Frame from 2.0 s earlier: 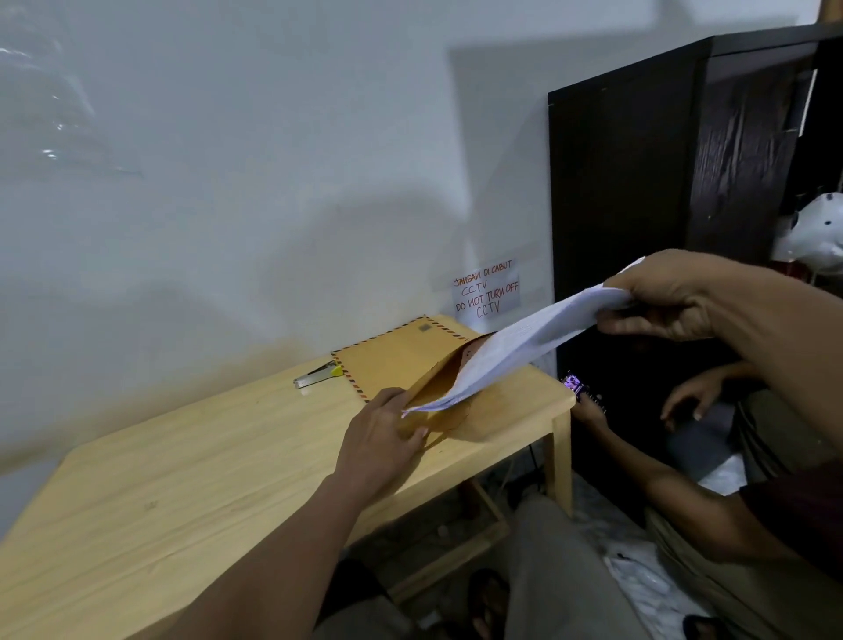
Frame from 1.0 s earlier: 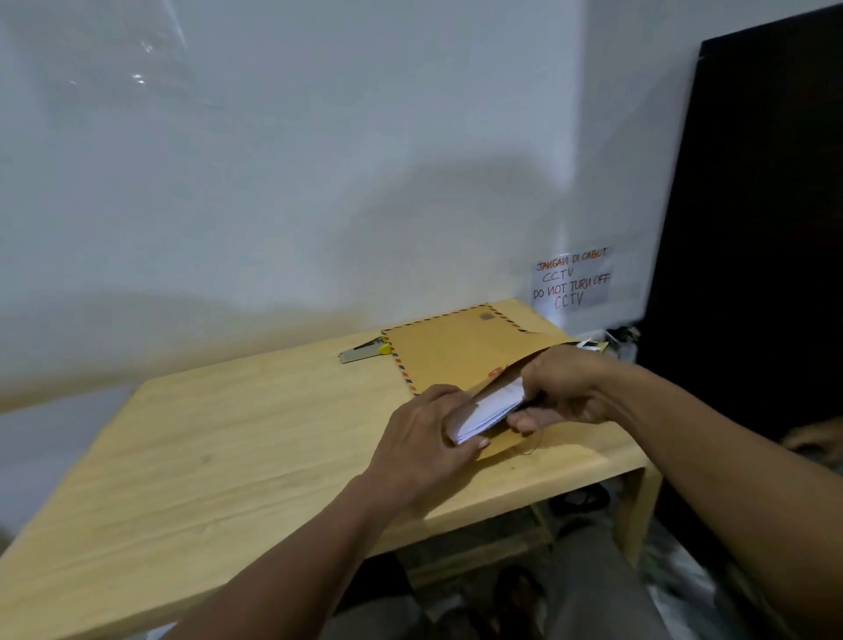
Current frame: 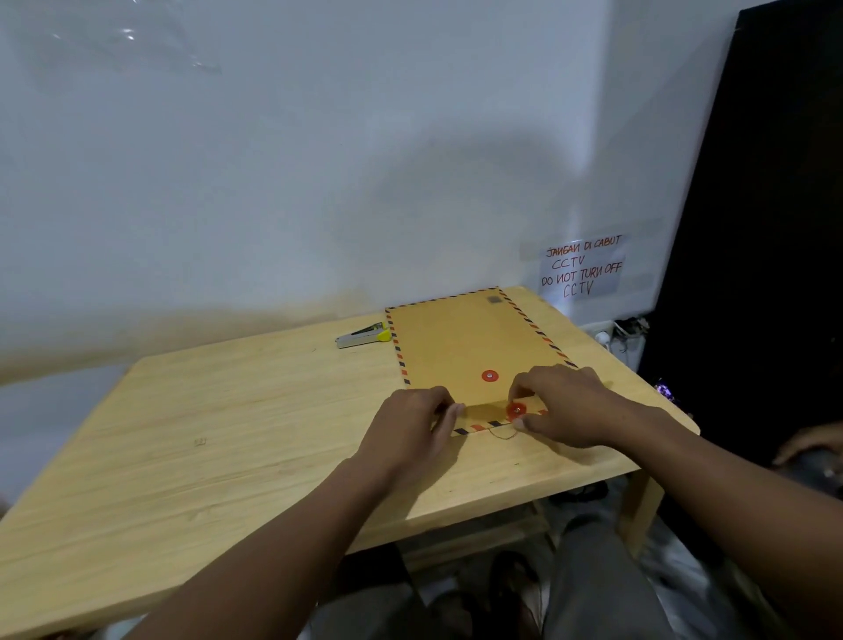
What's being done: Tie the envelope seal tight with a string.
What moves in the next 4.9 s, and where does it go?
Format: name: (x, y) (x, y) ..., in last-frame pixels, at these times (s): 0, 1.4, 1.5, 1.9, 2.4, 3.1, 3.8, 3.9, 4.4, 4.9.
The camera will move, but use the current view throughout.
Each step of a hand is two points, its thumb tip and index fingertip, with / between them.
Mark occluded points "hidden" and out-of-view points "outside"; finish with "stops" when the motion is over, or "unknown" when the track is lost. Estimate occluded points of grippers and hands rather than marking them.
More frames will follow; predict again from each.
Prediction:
brown string-tie envelope with striped border: (470, 354) (480, 361) (484, 363) (478, 410) (499, 403) (512, 402) stops
left hand: (461, 405)/(456, 413) (370, 352)/(373, 325) (371, 348)/(376, 323) (360, 348)/(370, 327) (393, 378)/(387, 373) (415, 391)/(428, 383) (417, 392)/(433, 388) stops
right hand: (509, 419)/(506, 398) (450, 347)/(451, 361) (448, 341)/(445, 356) (453, 326)/(459, 334) (461, 364)/(468, 371) (476, 377)/(474, 382) (476, 381)/(468, 381) (477, 372)/(470, 373) (474, 375)/(453, 372) (469, 390)/(450, 394)

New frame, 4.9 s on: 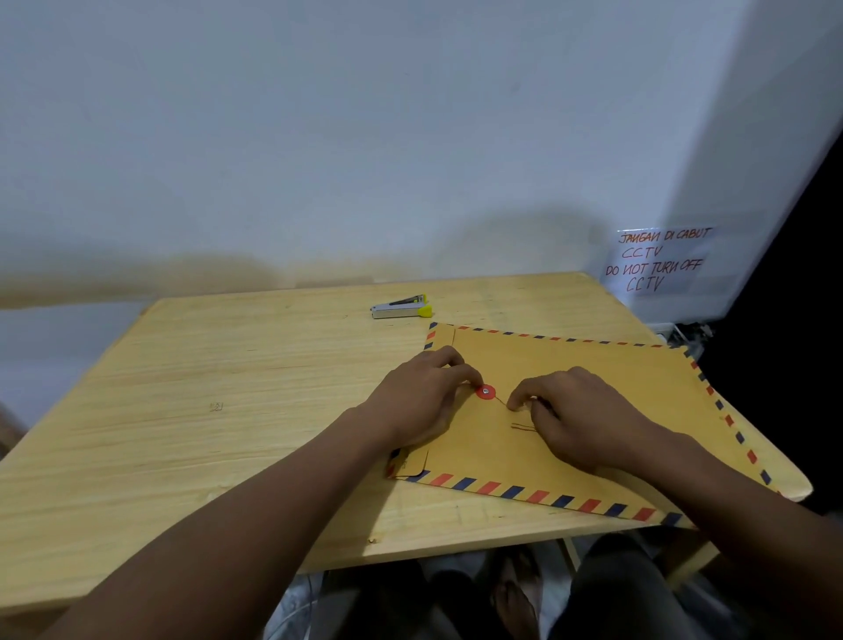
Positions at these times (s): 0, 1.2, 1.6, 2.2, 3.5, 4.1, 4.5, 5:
brown string-tie envelope with striped border: (574, 412) (586, 470) stops
left hand: (462, 387)/(484, 375) (466, 380)/(463, 372) (467, 381)/(464, 369) (467, 384)/(487, 353) (470, 389)/(491, 360) (476, 389)/(473, 380) (475, 391)/(470, 384) (477, 387)/(478, 372)
right hand: (527, 394)/(502, 393) (475, 365)/(475, 364) (474, 358)/(477, 358) (483, 353)/(485, 354) (483, 351)/(489, 352) (459, 352)/(462, 353) (466, 350)/(473, 349) (509, 357)/(511, 358)

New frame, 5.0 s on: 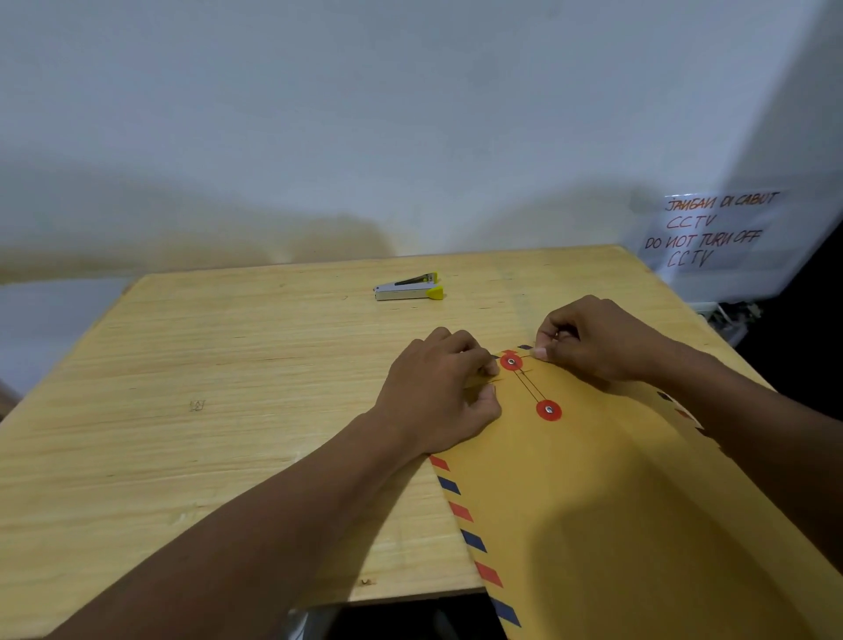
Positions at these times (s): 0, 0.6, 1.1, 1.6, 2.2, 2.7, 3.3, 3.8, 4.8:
brown string-tie envelope with striped border: (619, 491) (635, 533) (626, 535) (607, 502) (603, 501) (626, 532) (688, 493) (680, 336) (543, 405)
left hand: (494, 388)/(495, 369) (496, 382)/(498, 365) (493, 388)/(488, 374) (490, 392)/(479, 384) (487, 394)/(475, 386) (485, 400)/(479, 384) (499, 364)/(489, 351) (585, 193)/(587, 222) (436, 337)/(417, 321)
right hand: (532, 351)/(534, 351) (582, 427)/(571, 420) (519, 407)/(516, 410) (489, 355)/(490, 353) (538, 360)/(536, 361) (615, 403)/(632, 394) (690, 342)/(678, 333) (638, 101)/(627, 103) (477, 361)/(487, 340)

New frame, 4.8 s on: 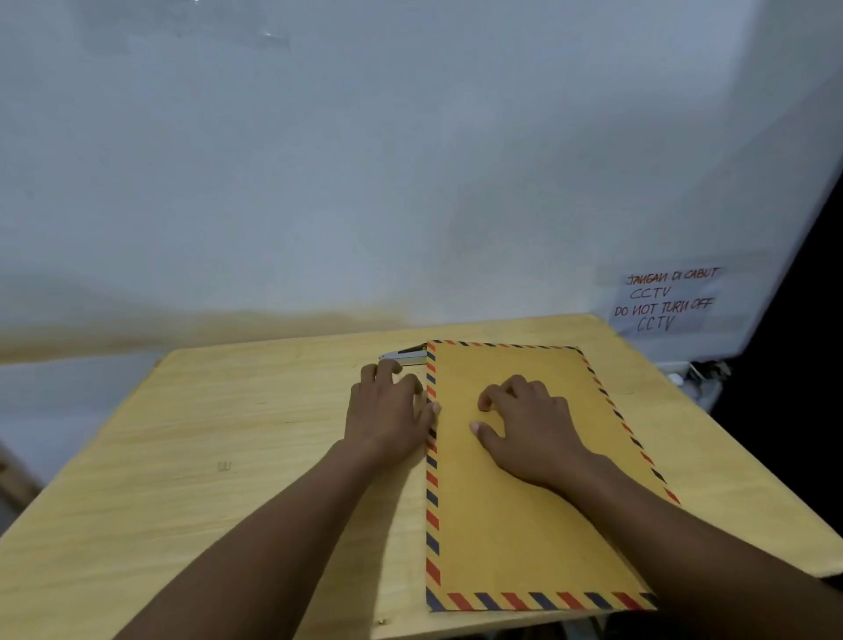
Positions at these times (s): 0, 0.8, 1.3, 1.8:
brown string-tie envelope with striped border: (529, 455) (425, 407) stops
small gray and yellow stapler: (410, 355) (318, 382) (313, 380) (311, 386)
left hand: (436, 399)/(418, 385) (329, 408)/(329, 401) (326, 407)/(326, 395) (321, 419)/(329, 408)
right hand: (471, 419)/(480, 400) (403, 394)/(412, 382) (386, 379)/(397, 369) (386, 399)/(397, 371)

